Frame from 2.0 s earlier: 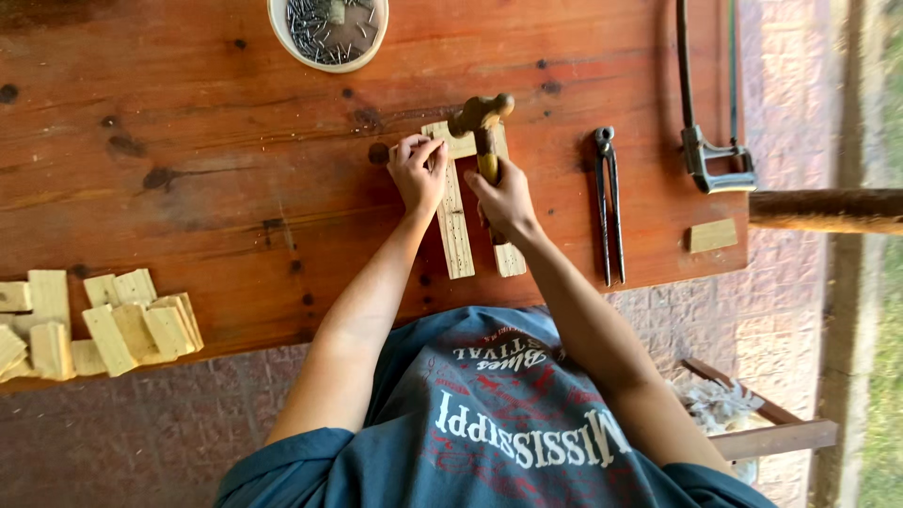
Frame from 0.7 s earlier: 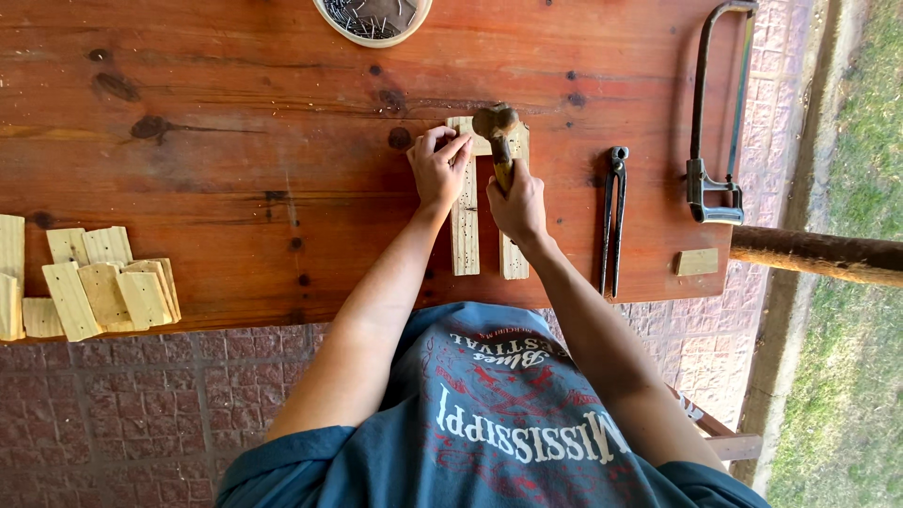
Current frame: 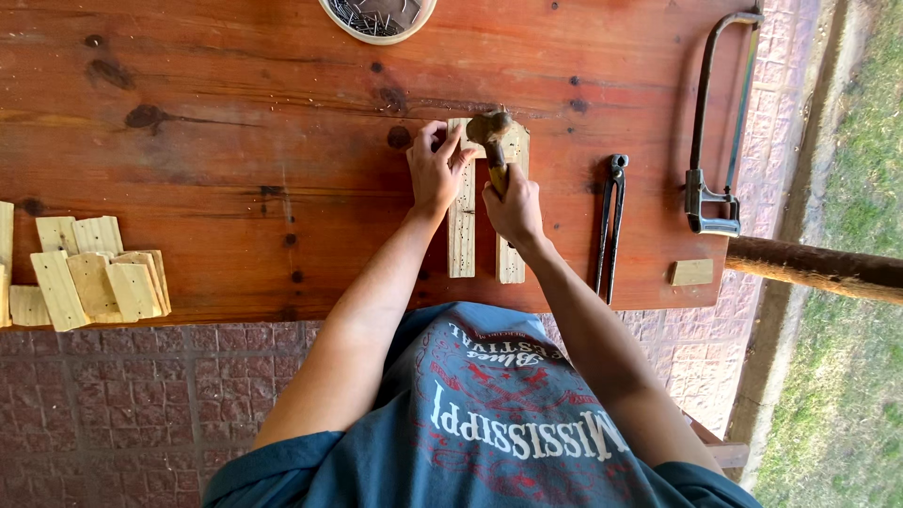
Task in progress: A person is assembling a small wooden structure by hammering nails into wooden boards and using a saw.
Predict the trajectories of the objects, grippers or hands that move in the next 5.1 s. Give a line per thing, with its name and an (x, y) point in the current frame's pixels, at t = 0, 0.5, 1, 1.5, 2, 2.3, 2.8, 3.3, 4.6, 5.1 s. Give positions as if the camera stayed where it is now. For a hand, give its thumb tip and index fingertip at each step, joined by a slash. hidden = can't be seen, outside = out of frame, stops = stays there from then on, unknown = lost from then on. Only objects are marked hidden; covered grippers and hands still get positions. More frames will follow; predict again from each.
hammer with yellow handle: (497, 161) (502, 159) (506, 155) (496, 164) (495, 167) (516, 189) (570, 246) (651, 229) (651, 219) (651, 219)
left hand: (475, 148)/(460, 125) (478, 151)/(462, 128) (481, 152)/(457, 125) (481, 157)/(451, 127) (483, 158)/(454, 126) (481, 147)/(473, 130) (497, 147)/(496, 145) (633, 236)/(639, 221) (592, 244)/(591, 235) (482, 247)/(446, 220)
right hand: (494, 187)/(501, 186) (499, 183)/(507, 181) (506, 180)/(514, 173) (495, 190)/(505, 183) (495, 193)/(506, 186) (511, 216)/(519, 213) (567, 263)/(576, 252) (648, 245)/(661, 232) (625, 238)/(632, 225) (522, 257)/(534, 228)

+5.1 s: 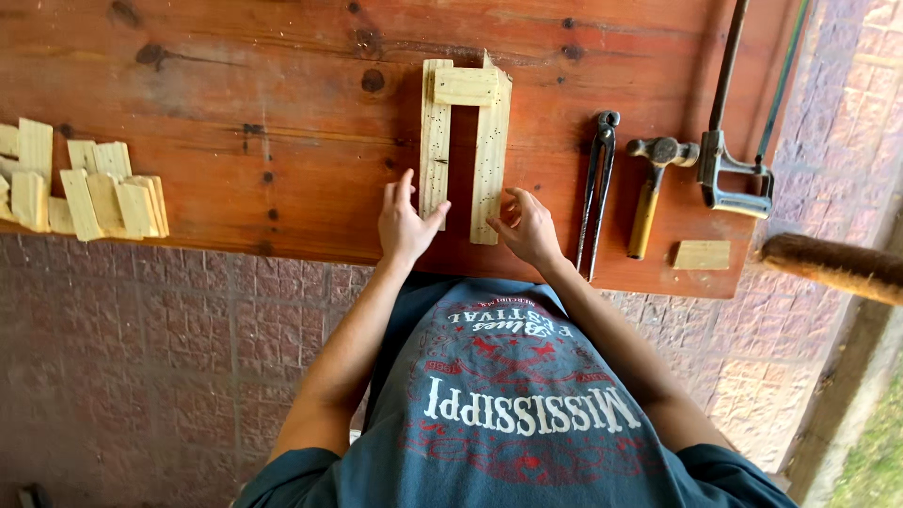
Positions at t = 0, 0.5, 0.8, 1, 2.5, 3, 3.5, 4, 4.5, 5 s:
left hand: (443, 201)/(410, 171) (438, 213)/(418, 172) (430, 205)/(418, 175) (448, 202)/(440, 184) (453, 235)/(445, 224) (421, 211)/(415, 186) (516, 236)/(516, 225) (679, 292)/(677, 271) (694, 277)/(715, 254) (701, 274)/(722, 252)
right hand: (491, 218)/(509, 189) (484, 223)/(505, 198) (493, 225)/(508, 210) (508, 232)/(518, 216) (502, 226)/(506, 211) (487, 218)/(496, 205) (582, 263)/(588, 255) (721, 294)/(726, 286) (733, 280)/(733, 272) (762, 273)/(756, 273)

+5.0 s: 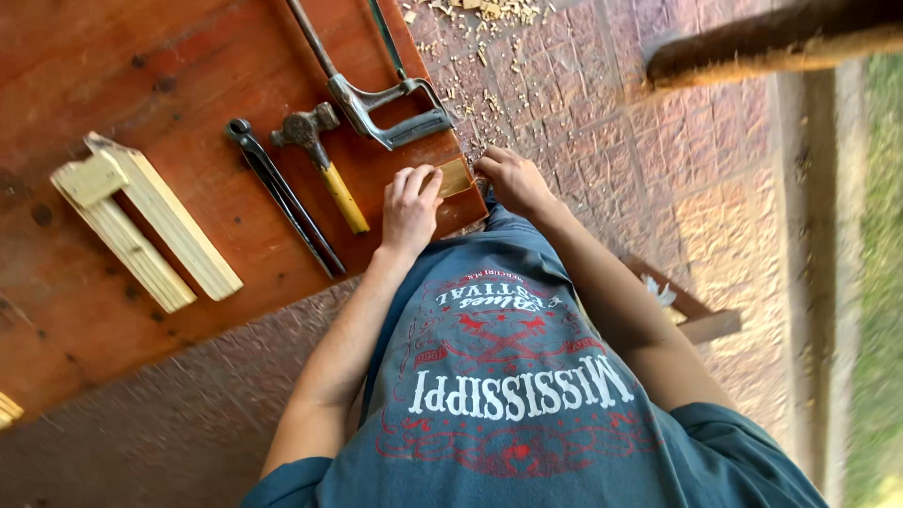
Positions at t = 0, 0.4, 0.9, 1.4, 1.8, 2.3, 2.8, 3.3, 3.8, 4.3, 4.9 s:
metal hacksaw: (353, 42) (353, 42) (351, 35) (362, 16) (534, 42) (510, 106) (493, 116) (483, 120) (479, 113) stops
small flat tan wood piece: (446, 179) (446, 178) (457, 180) (457, 179) (461, 185) (469, 177) (469, 166) stops
left hand: (440, 199)/(438, 171) (446, 199)/(441, 171) (455, 195)/(450, 177) (458, 191)/(451, 174) (440, 158)/(446, 141) (447, 132)/(433, 104) (445, 123)/(428, 94) (442, 124)/(417, 97) stops
right hand: (482, 171)/(480, 172) (504, 139)/(502, 135) (443, 136)/(436, 126) (419, 120)/(418, 105) (533, 120)/(540, 135) (543, 200)/(549, 225) (520, 210)/(531, 232) (506, 210)/(516, 234) (502, 213)/(512, 229) (485, 186)/(503, 202) (491, 194)/(505, 211)

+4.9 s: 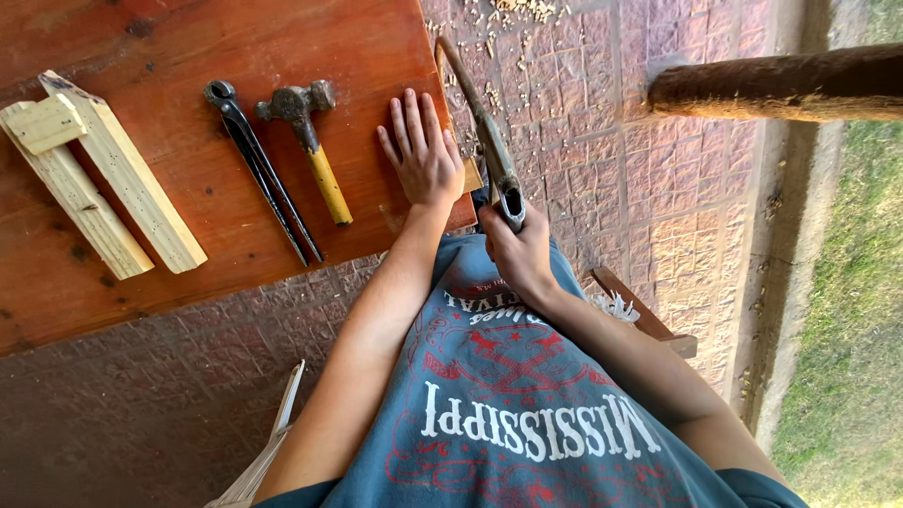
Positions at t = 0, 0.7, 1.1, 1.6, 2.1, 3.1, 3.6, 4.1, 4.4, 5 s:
metal hacksaw: (483, 130) (507, 163) (482, 133) (465, 107) (474, 110) (467, 108) (462, 108) (457, 96) (489, 89) (507, 171)
right hand: (488, 216)/(500, 236) (511, 265)/(514, 286) (493, 214)/(503, 237) (474, 180)/(477, 197) (476, 176)/(481, 195) (473, 184)/(481, 205) (470, 176)/(475, 198) (463, 171)/(473, 186) (507, 192)/(518, 214) (520, 270)/(529, 293)

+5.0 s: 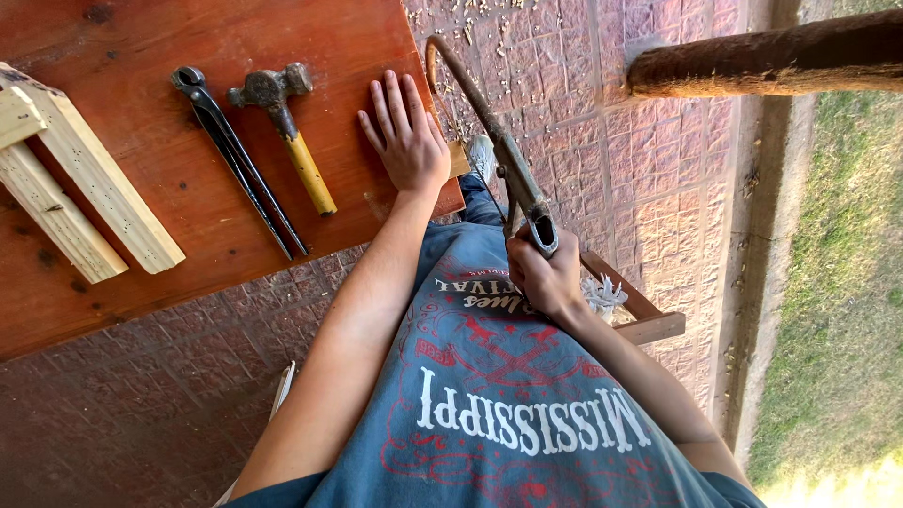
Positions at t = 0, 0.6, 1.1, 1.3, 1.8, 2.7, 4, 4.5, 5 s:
right hand: (513, 246)/(523, 268) (519, 265)/(525, 287) (517, 267)/(524, 289) (517, 267)/(527, 289) (517, 274)/(528, 300) (517, 267)/(527, 291) (505, 243)/(530, 271) (504, 239)/(530, 267) (507, 231)/(535, 261)

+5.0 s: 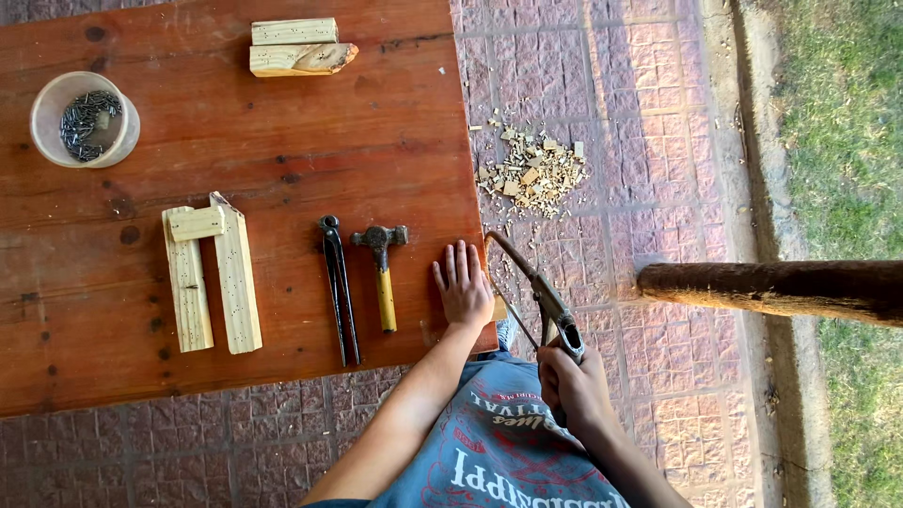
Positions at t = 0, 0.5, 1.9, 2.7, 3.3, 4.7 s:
metal hacksaw: (533, 289) (533, 290) (518, 284) (506, 265) stops
right hand: (542, 355)/(563, 380) (540, 360)/(558, 382) (523, 349)/(544, 369) (509, 316)/(518, 334) stops

